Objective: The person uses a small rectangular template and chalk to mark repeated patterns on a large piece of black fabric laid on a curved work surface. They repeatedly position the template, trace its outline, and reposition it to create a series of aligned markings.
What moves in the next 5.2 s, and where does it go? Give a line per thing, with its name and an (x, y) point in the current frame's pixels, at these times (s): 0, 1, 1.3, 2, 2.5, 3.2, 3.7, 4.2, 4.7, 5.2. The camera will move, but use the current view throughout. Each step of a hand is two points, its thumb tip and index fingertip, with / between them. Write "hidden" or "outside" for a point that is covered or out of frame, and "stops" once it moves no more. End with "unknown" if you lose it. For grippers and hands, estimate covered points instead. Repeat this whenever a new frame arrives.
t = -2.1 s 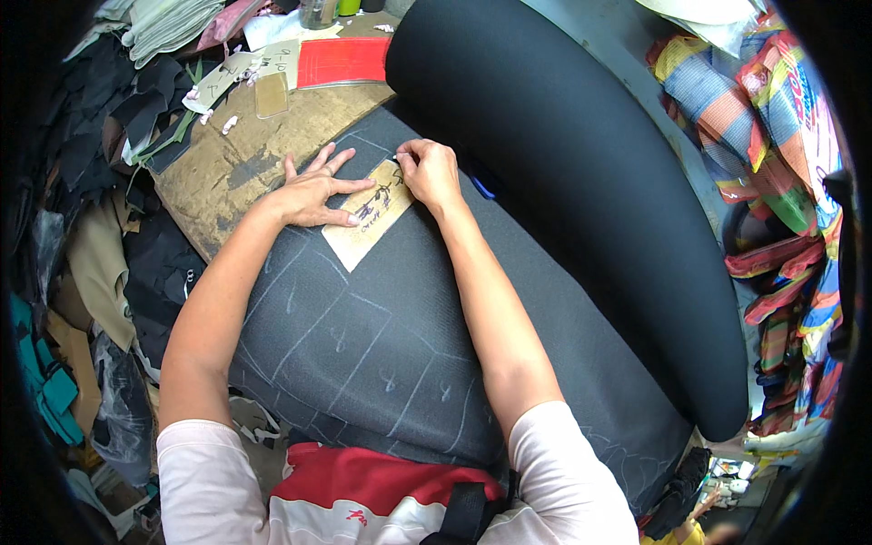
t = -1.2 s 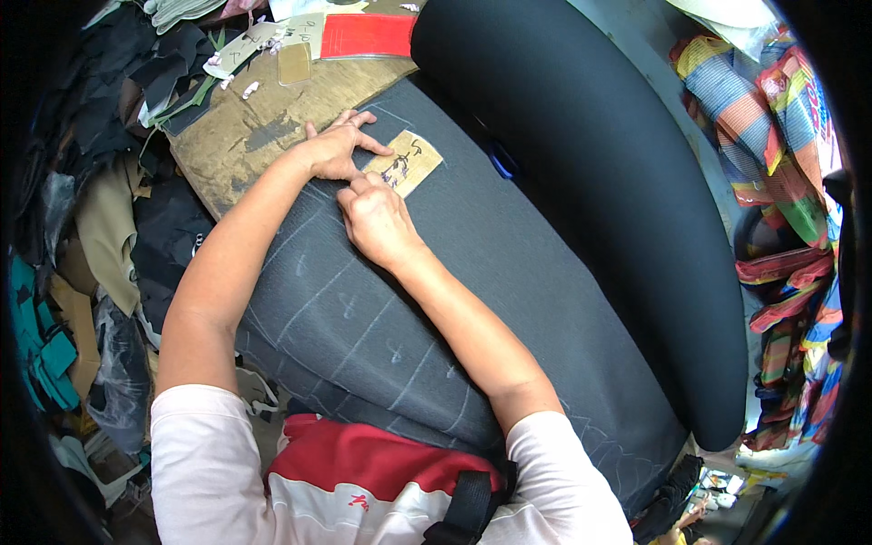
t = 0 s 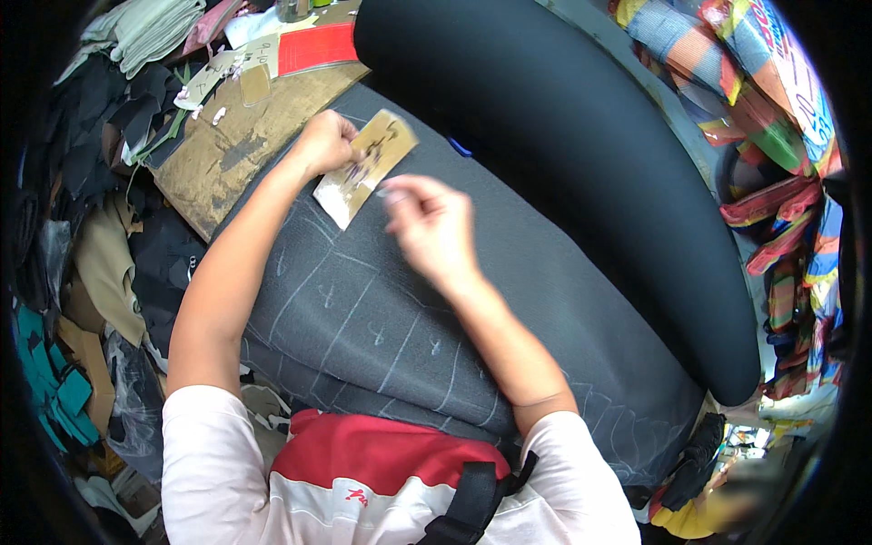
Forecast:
tan and white cardboard template marked 5-6: (365, 168) (386, 210) (389, 210) (393, 200) (396, 195) (402, 193) (391, 206) (429, 221) (428, 235) (428, 235)
white chalk stub: (387, 195) (405, 156) (436, 172) (352, 246) (348, 249) hidden hidden hidden (510, 233) (455, 189)
left hand: (363, 162)/(356, 150) (366, 250)/(383, 196) (365, 248)/(383, 194) (371, 226)/(383, 191) (377, 215)/(386, 164) (379, 219)/(385, 161) (381, 217)/(381, 168) (402, 207)/(418, 209) (412, 259)/(426, 213) (409, 259)/(428, 213)
right hand: (393, 196)/(385, 188) (410, 156)/(410, 152) (447, 171)/(447, 168) (366, 260)/(371, 259) (360, 257)/(356, 247) (349, 244)/(345, 238) (425, 251)/(421, 242) (507, 234)/(508, 226) (510, 236)/(512, 232) (461, 192)/(463, 189)

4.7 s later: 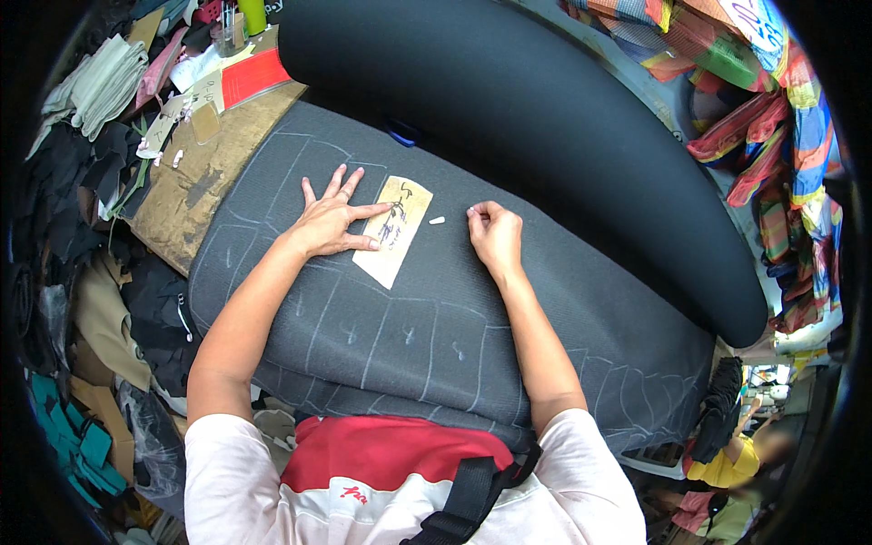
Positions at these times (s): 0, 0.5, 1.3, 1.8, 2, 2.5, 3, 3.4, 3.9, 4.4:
tan and white cardboard template marked 5-6: (392, 230) (390, 229) (390, 234) (392, 228) (392, 227) (395, 220) (286, 179) (308, 166) (211, 89) (211, 89)
white chalk stub: (470, 213) (408, 180) hidden hidden hidden hidden (405, 283) (410, 286) (414, 292) (406, 288)
left hand: (377, 256)/(383, 209) (375, 257)/(386, 209) (378, 253)/(386, 209) (377, 254)/(384, 206) (378, 253)/(385, 205) (376, 250)/(386, 207) (301, 206)/(276, 169) (293, 194)/(270, 156) (172, 137)/(143, 119) (165, 138)/(160, 118)
right hand: (470, 215)/(472, 211) (414, 182)/(416, 179) (394, 173)/(392, 172) (435, 193)/(439, 193) (416, 260)/(418, 256) (387, 296)/(388, 285) (411, 283)/(413, 280) stops

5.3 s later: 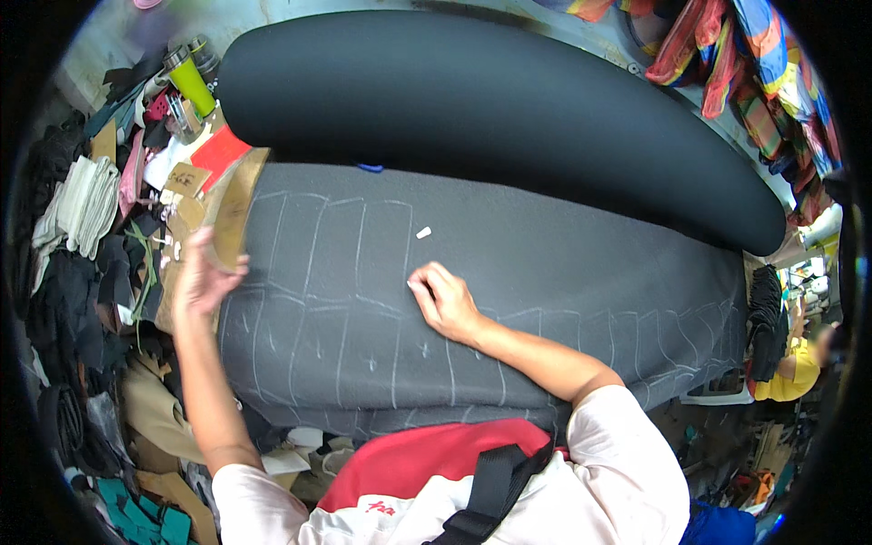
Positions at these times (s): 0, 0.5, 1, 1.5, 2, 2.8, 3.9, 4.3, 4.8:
tan and white cardboard template marked 7-8: (232, 218) (391, 239) (382, 244) (424, 251) (426, 254) (429, 253) (446, 239) (478, 246) (472, 251)
small white chalk piece: (424, 233) (424, 233) (323, 155) (293, 197) stops
white chalk stub: (411, 282) (477, 221) (472, 223) (458, 232) (424, 199) hidden (522, 256) (523, 250) (473, 199)
left hand: (206, 226)/(226, 225) (405, 270)/(373, 230) (335, 165)/(317, 142) (417, 271)/(412, 226) (419, 286)/(415, 235) (423, 284)/(416, 233) (445, 232)/(428, 213) (467, 274)/(462, 234) (467, 290)/(458, 242)
right hand: (413, 286)/(417, 284) (477, 216)/(474, 219) (472, 222)/(471, 224) (462, 236)/(464, 233) (424, 198)/(427, 197) (456, 206)/(457, 197) (520, 255)/(521, 254) (523, 244)/(520, 242) (477, 197)/(474, 194)

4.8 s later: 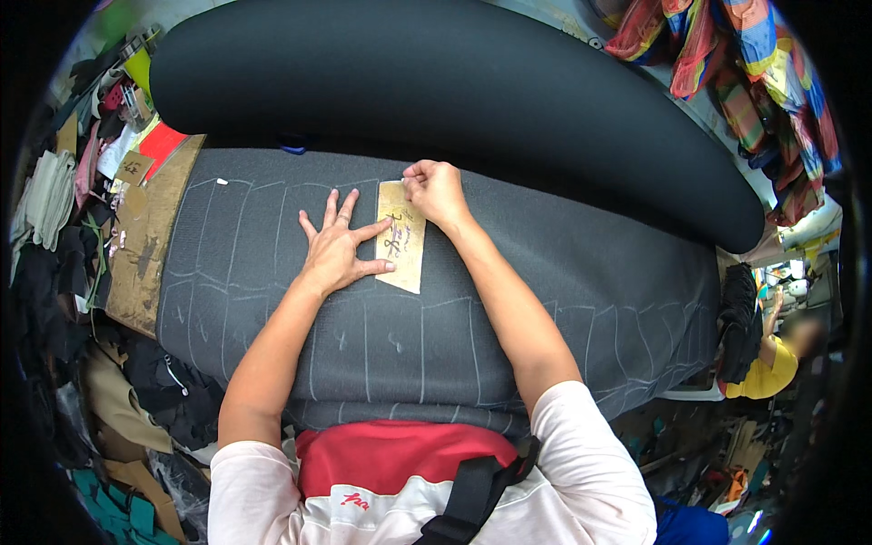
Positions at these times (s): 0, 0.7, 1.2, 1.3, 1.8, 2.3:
tan and white cardboard template marked 7-8: (401, 236) (402, 234) (401, 229) (401, 223) (359, 239) (307, 226)
white chalk stub: (405, 180) hidden hidden hidden (503, 275) (455, 283)
left hand: (393, 278)/(386, 225) (393, 279)/(386, 224) (391, 272)/(386, 224) (390, 268)/(385, 223) (330, 252)/(287, 198) (274, 235)/(255, 195)
right hand: (408, 177)/(406, 174) (432, 188)/(441, 182) (409, 299)/(408, 295) (383, 281)/(383, 275) (505, 272)/(507, 273) (455, 280)/(459, 281)

